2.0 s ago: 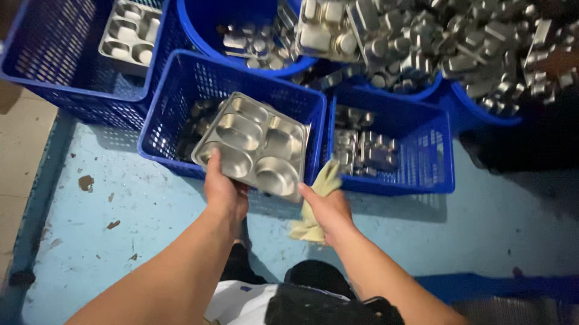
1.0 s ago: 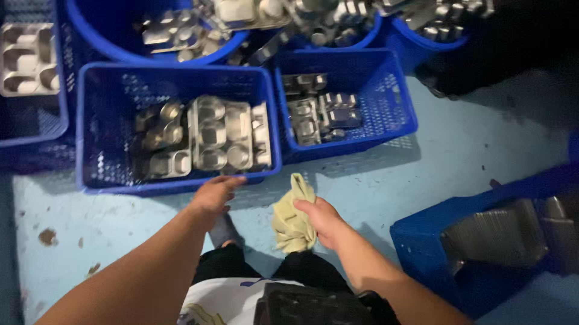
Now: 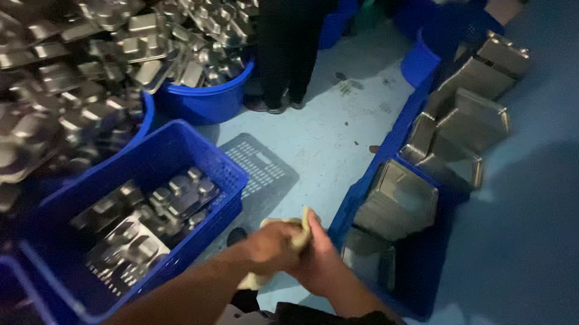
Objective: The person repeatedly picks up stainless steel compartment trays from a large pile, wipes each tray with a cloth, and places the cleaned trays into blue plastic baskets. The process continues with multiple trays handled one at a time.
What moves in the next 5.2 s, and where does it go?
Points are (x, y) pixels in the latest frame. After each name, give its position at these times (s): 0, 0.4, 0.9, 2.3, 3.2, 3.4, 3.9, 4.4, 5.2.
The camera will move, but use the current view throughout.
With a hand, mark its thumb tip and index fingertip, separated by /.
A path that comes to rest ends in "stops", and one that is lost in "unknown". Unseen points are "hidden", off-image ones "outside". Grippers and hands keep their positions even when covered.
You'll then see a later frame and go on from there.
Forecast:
pale yellow cloth: (285, 239) (273, 135) (226, 92) (188, 79) (177, 74) (170, 59) (180, 61) (177, 52) (163, 33)
left hand: (297, 259)/(302, 244) (260, 117)/(248, 116) (218, 73)/(217, 77) (179, 75)/(187, 82) (182, 75)/(175, 78) (167, 58)/(169, 63) (161, 52)/(168, 58) (181, 41)/(176, 46) (145, 9)/(143, 17)
right hand: (314, 218)/(278, 227) (278, 124)/(263, 130) (231, 69)/(229, 81) (193, 81)/(194, 85) (167, 54)/(172, 61) (171, 57)/(172, 57) (178, 54)/(174, 62) (170, 49)/(169, 61) (163, 28)/(159, 36)

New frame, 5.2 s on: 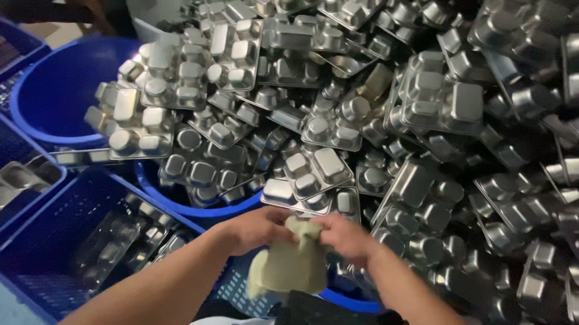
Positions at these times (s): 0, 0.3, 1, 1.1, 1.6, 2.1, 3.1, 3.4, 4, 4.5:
pale yellow cloth: (291, 257) (333, 205) (339, 187) (344, 188) (356, 188) (355, 160) (336, 184) (361, 197) outside outside
steel compartment tray: (303, 34) (303, 34) (303, 34) (303, 34) (275, 15) (280, 18) (308, 130) (257, 219) outside outside
left hand: (294, 234)/(301, 220) (331, 187)/(336, 179) (271, 126)/(277, 133) (264, 112)/(271, 121) (258, 86)/(267, 90) (248, 87)/(261, 88) (291, 174)/(302, 165) (200, 221)/(242, 210) outside outside
right hand: (315, 241)/(303, 239) (360, 194)/(364, 194) (370, 188)/(356, 183) (364, 199)/(361, 193) (370, 202)/(374, 197) (383, 149)/(362, 149) (354, 150)/(333, 153) (342, 178)/(328, 186) outside outside

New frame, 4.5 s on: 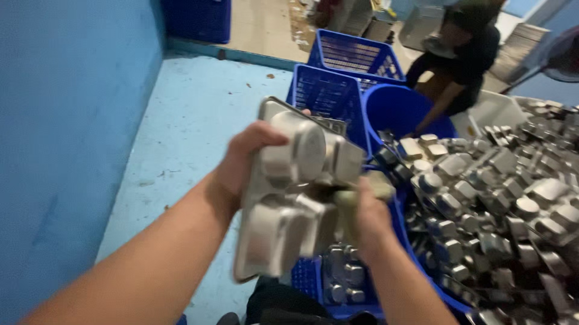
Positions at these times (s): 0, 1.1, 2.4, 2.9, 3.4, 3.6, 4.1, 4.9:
pale yellow cloth: (362, 199) (395, 93) (292, 146) (242, 218) (260, 324) outside outside outside
steel compartment tray: (294, 190) (364, 72) (335, 129) (335, 129) hidden hidden hidden hidden
left hand: (278, 135)/(310, 134) (338, 47)/(336, 21) (292, 130)/(301, 130) (251, 210)/(248, 227) outside outside outside outside
right hand: (364, 175)/(340, 191) (379, 84)/(381, 87) (296, 144)/(294, 146) (236, 239)/(248, 238) outside outside outside outside

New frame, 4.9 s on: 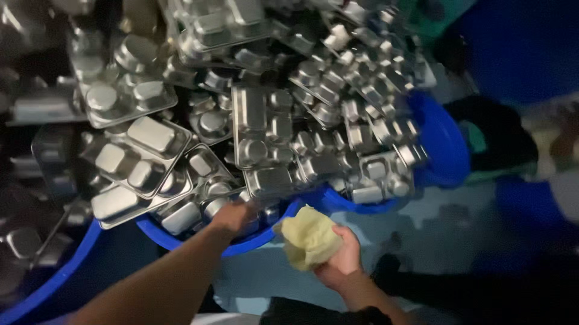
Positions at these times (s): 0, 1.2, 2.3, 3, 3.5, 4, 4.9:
pale yellow cloth: (308, 237) (284, 187) hidden (178, 212) (246, 269) outside outside
steel compartment tray: (264, 135) (272, 109) (268, 113) (187, 195) (196, 320) outside outside
left hand: (255, 213)/(256, 204) (260, 124)/(259, 117) (337, 148)/(305, 92) (126, 128)/(186, 139) (147, 216)/(209, 207) outside outside
right hand: (336, 226)/(310, 219) (300, 172)/(289, 178) (315, 104)/(291, 107) (221, 222)/(175, 182) (217, 255)/(222, 203) outside outside

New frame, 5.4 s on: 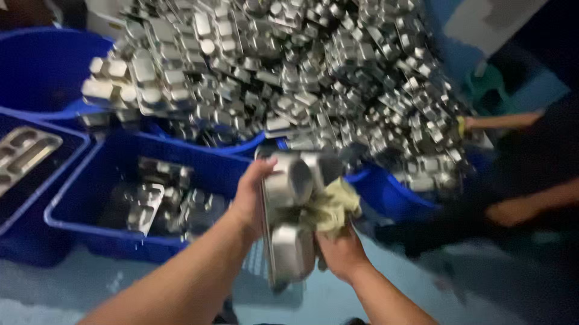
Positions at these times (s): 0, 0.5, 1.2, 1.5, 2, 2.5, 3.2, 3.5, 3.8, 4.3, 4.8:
pale yellow cloth: (333, 208) (221, 264) outside (209, 306) (221, 249) (157, 207) outside outside outside outside outside
steel compartment tray: (294, 215) (158, 263) outside outside outside outside outside outside outside outside outside
left hand: (271, 162)/(302, 171) (106, 190)/(162, 191) outside/(43, 292) (17, 318)/outside outside/(130, 307) (4, 284)/(69, 292) outside outside outside outside outside
right hand: (313, 226)/(316, 208) (212, 293)/(229, 259) outside/(235, 323) (238, 294)/(211, 271) (235, 231)/(213, 233) (153, 212)/(175, 220) outside outside/(14, 246) outside outside outside

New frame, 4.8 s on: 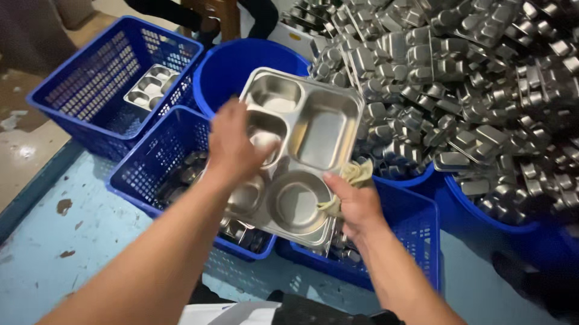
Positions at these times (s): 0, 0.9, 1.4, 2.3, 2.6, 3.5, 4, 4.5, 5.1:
pale yellow cloth: (351, 182) (264, 139) (235, 113) (259, 171) (302, 164) (256, 255) (256, 244) (334, 255) outside
steel compartment tray: (285, 158) (252, 170) (291, 160) (269, 127) (262, 140) (224, 224) (245, 167) (251, 174) (251, 174)
left hand: (285, 145)/(262, 103) (184, 64)/(210, 78) (215, 63)/(236, 80) (190, 44)/(213, 56) (193, 47)/(214, 58) (210, 175)/(210, 179) (230, 203)/(227, 189) (340, 232)/(342, 243) (548, 301)/(547, 313)
right hand: (328, 175)/(325, 171) (256, 134)/(265, 131) (222, 140)/(227, 126) (241, 175)/(251, 183) (298, 169)/(318, 174) (251, 243)/(254, 246) (263, 233)/(264, 238) (348, 262)/(348, 244) outside

